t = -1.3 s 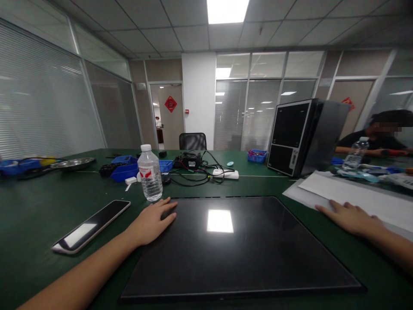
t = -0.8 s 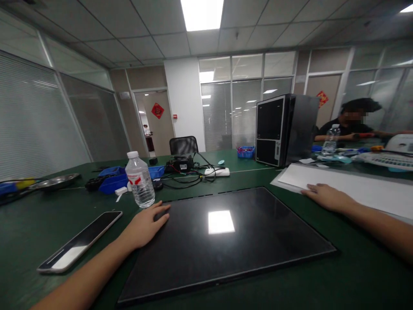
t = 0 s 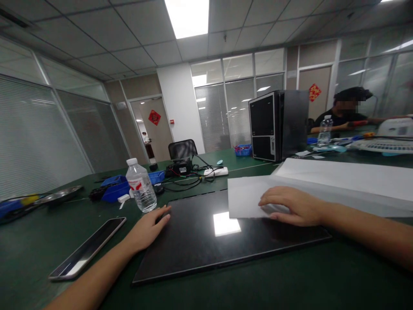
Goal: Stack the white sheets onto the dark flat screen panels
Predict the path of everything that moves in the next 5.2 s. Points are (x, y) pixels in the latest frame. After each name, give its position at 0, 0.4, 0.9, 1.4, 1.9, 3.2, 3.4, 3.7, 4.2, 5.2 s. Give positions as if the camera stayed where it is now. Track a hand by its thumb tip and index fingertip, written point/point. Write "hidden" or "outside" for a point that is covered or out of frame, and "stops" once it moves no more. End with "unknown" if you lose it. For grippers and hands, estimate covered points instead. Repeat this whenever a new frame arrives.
translucent white film sheet: (303, 198) (280, 199) (260, 205) (237, 218) (231, 220) (225, 222) stops
left hand: (170, 215)/(170, 207) (170, 218)/(172, 209) (170, 218)/(172, 209) (173, 219)/(173, 208) (175, 224)/(175, 211) (162, 227)/(173, 211) (169, 222)/(173, 212) stops
right hand: (273, 216)/(262, 208) (275, 206)/(274, 209) (276, 204)/(273, 206) (272, 229)/(254, 215) (270, 229)/(252, 211) (277, 213)/(262, 199) (275, 211)/(261, 198) (282, 189)/(279, 178) (297, 183)/(296, 183) (295, 182)/(290, 177)

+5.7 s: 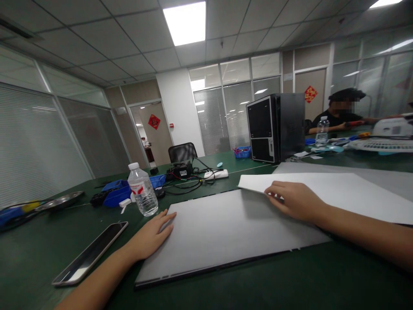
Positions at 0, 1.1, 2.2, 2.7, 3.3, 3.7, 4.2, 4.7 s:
opaque white sheet: (323, 193) (280, 208) (273, 209) (261, 219) (252, 225) (250, 225) (239, 227) (231, 229)
right hand: (272, 198)/(266, 195) (271, 206)/(266, 193) (280, 194)/(280, 185) (272, 201)/(271, 191) (268, 204)/(264, 197) (276, 216)/(266, 213) (271, 224)/(257, 213) (274, 216)/(264, 210)

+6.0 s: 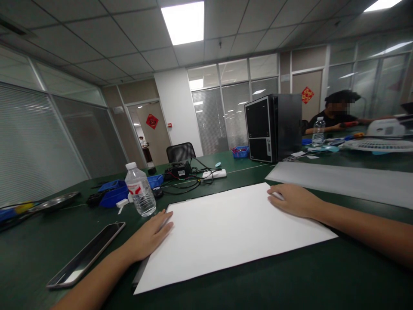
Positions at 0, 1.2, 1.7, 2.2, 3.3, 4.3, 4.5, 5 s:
translucent gray film sheet: (342, 180) (340, 182) (343, 183) (342, 183) (309, 199) (290, 201) (290, 201) (284, 201)
right hand: (269, 197)/(268, 193) (284, 187)/(285, 182) (283, 187)/(285, 186) (286, 187)/(287, 183) (267, 198)/(264, 192) (264, 204)/(262, 193) (266, 198)/(266, 186) (274, 192)/(275, 188)

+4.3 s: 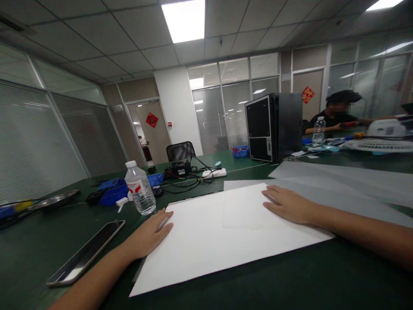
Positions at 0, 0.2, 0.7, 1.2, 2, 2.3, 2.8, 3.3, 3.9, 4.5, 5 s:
translucent gray film sheet: (290, 201) (291, 200) (285, 200) (273, 209) (271, 209) (268, 213) (255, 218) (254, 218) (239, 220) (231, 221) (225, 222)
right hand: (264, 204)/(262, 192) (266, 198)/(266, 185) (274, 192)/(275, 187) (268, 201)/(268, 196) (270, 196)/(269, 197) (269, 201)/(267, 201) (264, 211)/(255, 198) (276, 207)/(269, 205) (268, 215)/(256, 204) (271, 213)/(261, 206) (269, 214)/(256, 202)

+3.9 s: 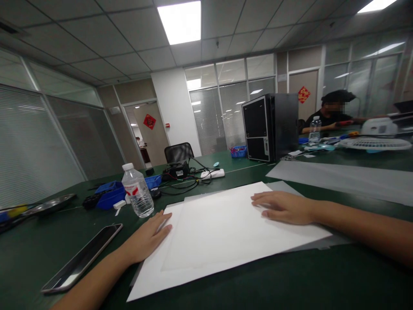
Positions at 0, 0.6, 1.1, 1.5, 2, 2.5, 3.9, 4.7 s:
translucent gray film sheet: (237, 220) (230, 221) (223, 223) (223, 223) (222, 223) (219, 224) stops
right hand: (265, 215)/(253, 204) (269, 212)/(258, 206) (266, 214)/(254, 202) (264, 209)/(257, 195) (261, 205)/(256, 193) (263, 209)/(254, 197) (265, 207)/(256, 192) (280, 258)/(246, 225)

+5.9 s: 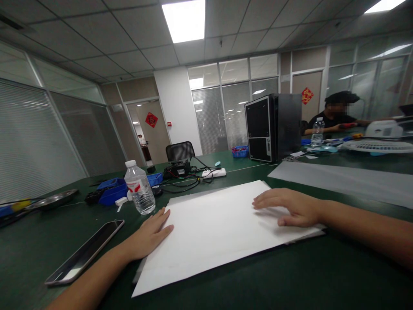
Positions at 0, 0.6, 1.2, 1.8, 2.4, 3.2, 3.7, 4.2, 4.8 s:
translucent gray film sheet: (219, 223) (219, 223) (218, 224) (222, 224) (227, 230) stops
translucent gray film sheet: (342, 180) (339, 181) (337, 184) (338, 184) (333, 185) (270, 197) (255, 202) (247, 208) (231, 227)
left hand: (173, 225)/(168, 210) (173, 225)/(169, 210) (171, 267)/(183, 220) (163, 284)/(181, 234) (162, 283)/(178, 237) (162, 281)/(179, 224) (171, 223)/(168, 212) (173, 225)/(166, 213) (175, 229)/(167, 212)
right hand: (277, 226)/(255, 210) (288, 184)/(293, 182) (286, 185)/(289, 186) (288, 184)/(289, 185) (292, 180)/(283, 171) (271, 190)/(265, 183) (278, 190)/(281, 190) (280, 188)/(284, 189) (268, 194)/(268, 192)

